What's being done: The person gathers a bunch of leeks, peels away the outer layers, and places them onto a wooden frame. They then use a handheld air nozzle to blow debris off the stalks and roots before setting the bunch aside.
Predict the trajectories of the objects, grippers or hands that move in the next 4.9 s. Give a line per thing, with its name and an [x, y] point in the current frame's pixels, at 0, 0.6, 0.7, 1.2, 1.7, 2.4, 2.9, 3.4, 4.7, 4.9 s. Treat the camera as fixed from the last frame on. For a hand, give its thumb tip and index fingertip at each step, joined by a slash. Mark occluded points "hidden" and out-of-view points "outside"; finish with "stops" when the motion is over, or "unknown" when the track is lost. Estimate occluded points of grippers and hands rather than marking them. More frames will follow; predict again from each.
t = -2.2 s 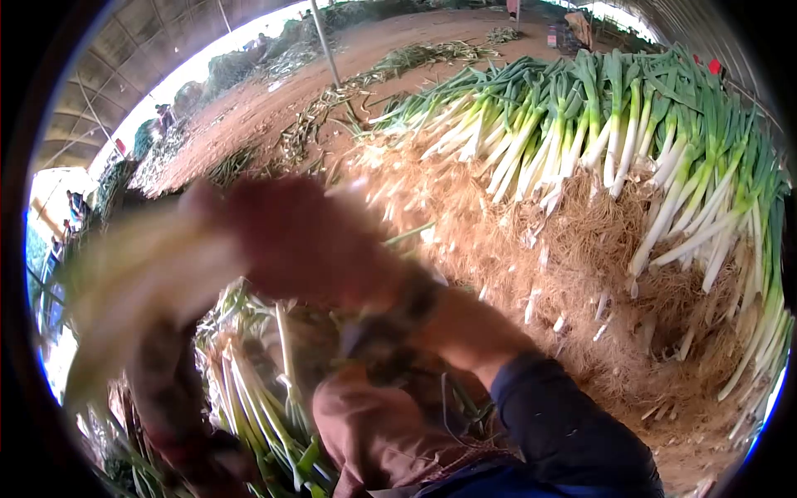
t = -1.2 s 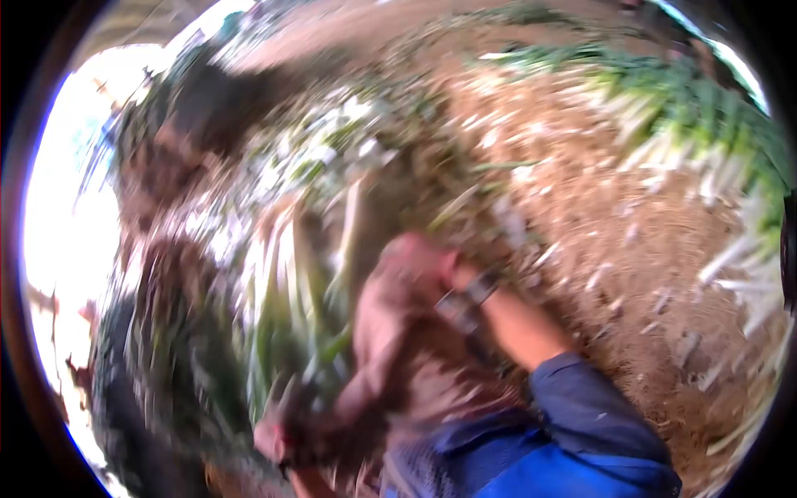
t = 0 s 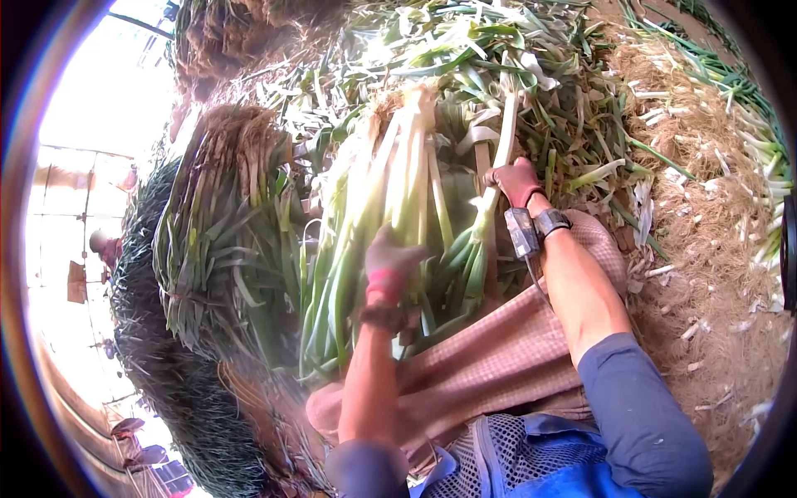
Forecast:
bunch of leeks: [389, 218] [392, 226] [390, 224] [392, 227] [399, 225] [399, 231] [400, 229] [397, 230] [398, 225] [397, 222]
left hand: [425, 247]/[396, 225] [380, 238]/[359, 216] [373, 234]/[352, 214] [369, 227]/[346, 216] [374, 230]/[358, 226] [347, 241]/[334, 240] [350, 243]/[349, 246] [344, 237]/[344, 233] [355, 210]/[352, 211] [362, 206]/[358, 207]
right hand: [486, 171]/[494, 169] [416, 208]/[422, 212] [418, 208]/[413, 208] [424, 208]/[413, 208] [427, 209]/[417, 210] [437, 214]/[429, 216] [436, 216]/[429, 219] [437, 218]/[430, 222] [435, 216]/[429, 218] [430, 217]/[424, 217]

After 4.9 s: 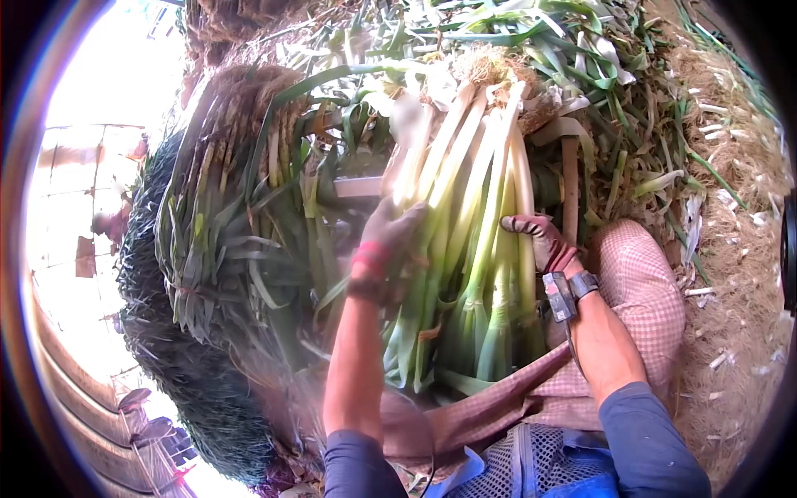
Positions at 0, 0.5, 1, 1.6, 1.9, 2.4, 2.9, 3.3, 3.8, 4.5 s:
bunch of leeks: [461, 222] [471, 225] [472, 229] [431, 293] hidden outside [370, 472] [384, 467] [391, 467] [400, 471]
left hand: [423, 202]/[414, 199] [448, 231]/[448, 220] [452, 239]/[455, 229] [418, 358]/[400, 290] unknown
right hand: [507, 223]/[497, 221] [503, 225]/[490, 222] [498, 226]/[489, 230] [454, 310]/[433, 292] unknown

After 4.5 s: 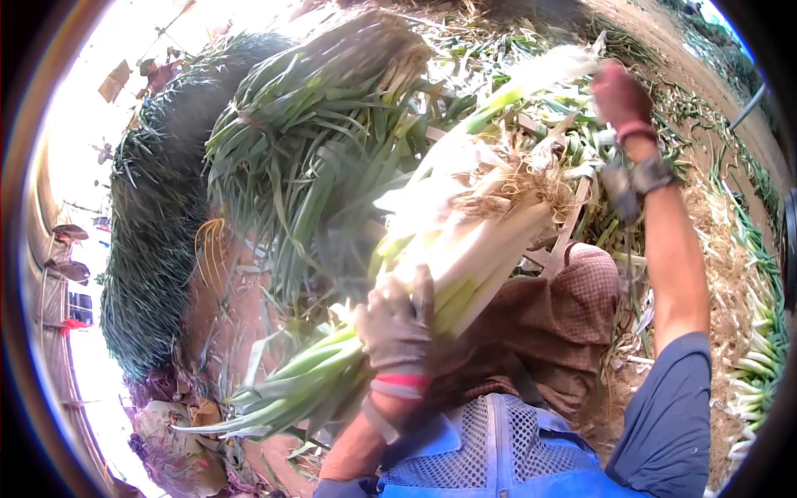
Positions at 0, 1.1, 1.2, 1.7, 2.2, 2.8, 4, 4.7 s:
bunch of leeks: [423, 299] [422, 318] [417, 321] [414, 318] [416, 328] [413, 337] [418, 333] [417, 330]
left hand: [445, 333]/[414, 259] [484, 304]/[486, 274] [495, 303]/[486, 275] [487, 309]/[491, 271] [491, 316]/[498, 279] [502, 321]/[503, 286] [501, 330]/[502, 293] [489, 335]/[495, 296]
right hand: [588, 78]/[591, 80] [418, 266]/[434, 242] [397, 270]/[426, 256] [506, 105]/[504, 84] [453, 237]/[451, 225] [381, 272]/[348, 241] [454, 147]/[447, 141] [484, 142]/[481, 140]

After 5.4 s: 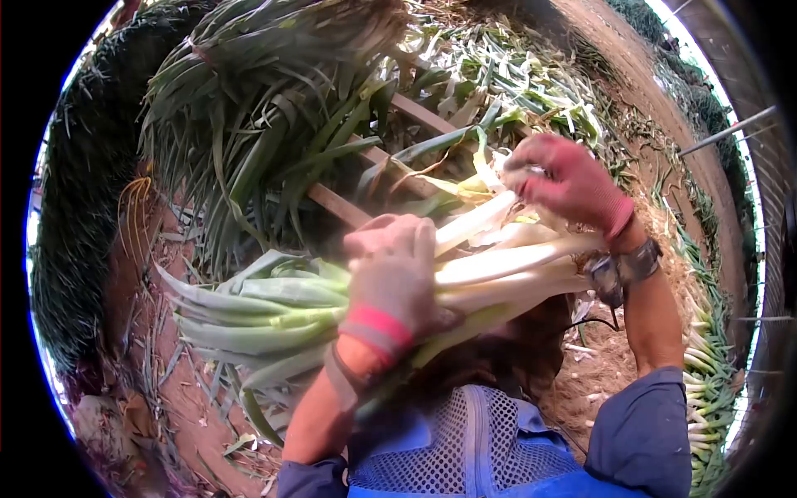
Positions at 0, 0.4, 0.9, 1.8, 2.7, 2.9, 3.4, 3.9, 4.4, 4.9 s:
bunch of leeks: [417, 286] [409, 303] [401, 289] [406, 285] [413, 278] [404, 283] [401, 286] [363, 275] stops
left hand: [451, 308]/[430, 227] [461, 307]/[441, 247] [446, 306]/[406, 243] [423, 304]/[364, 236] [426, 308]/[368, 234] [416, 301]/[355, 230] [379, 295]/[348, 250] [390, 317]/[319, 271] [400, 320]/[291, 279] [392, 321]/[310, 267]
right hand: [513, 182]/[511, 161] [494, 218]/[502, 201] [585, 96]/[589, 76] [475, 212]/[502, 191] [608, 130]/[611, 124] [542, 231]/[540, 220] [460, 304]/[450, 278] [417, 288]/[423, 273] [470, 166]/[478, 154] [477, 197]/[482, 149]

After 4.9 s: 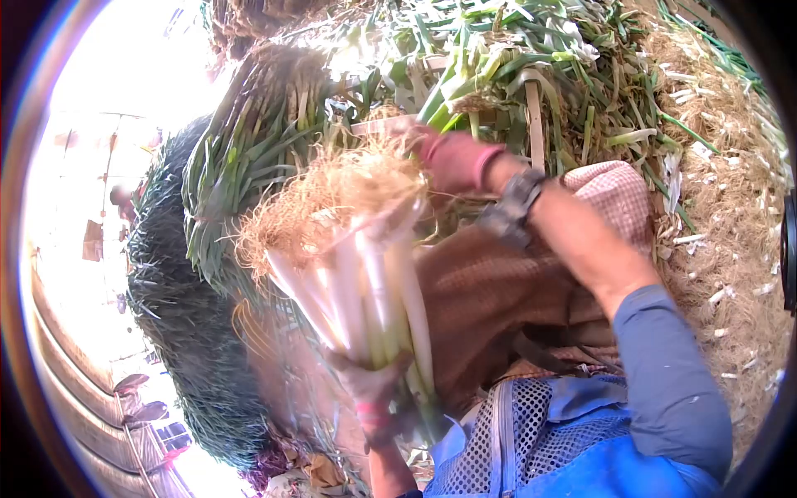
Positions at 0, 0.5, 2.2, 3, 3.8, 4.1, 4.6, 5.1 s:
bunch of leeks: [371, 324] [376, 328] [364, 348] [382, 329] [379, 329] [396, 323] [404, 328] [417, 328]
left hand: [408, 349]/[337, 333] [419, 346]/[343, 329] [394, 365]/[328, 354] [412, 352]/[344, 314] [374, 316]/[344, 296] [378, 300]/[354, 284] [385, 294]/[356, 282] [393, 291]/[360, 280]
right hand: [438, 190]/[415, 139] [422, 62]/[425, 63] [442, 28]/[448, 34] [433, 184]/[445, 177] [413, 289]/[397, 263] [426, 282]/[424, 274] [424, 234]/[423, 224] [418, 342]/[426, 334]

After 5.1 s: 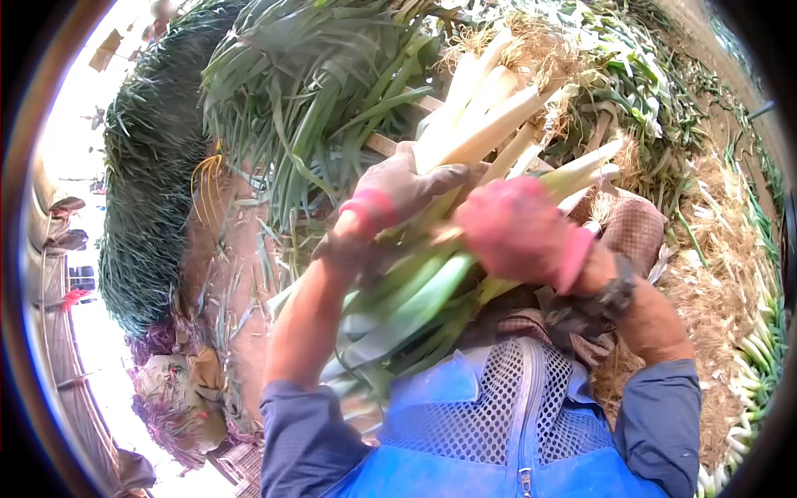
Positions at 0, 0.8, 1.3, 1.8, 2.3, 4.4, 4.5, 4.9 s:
bunch of leeks: [448, 224] [464, 217] [464, 203] [458, 208] [459, 213] [464, 250] [459, 248] [431, 223]
left hand: [465, 168]/[409, 155] [451, 170]/[411, 153] [451, 165]/[414, 149] [439, 169]/[405, 150] [430, 164]/[404, 140] [545, 307]/[558, 319] [525, 284]/[537, 277] [486, 246]/[523, 240]

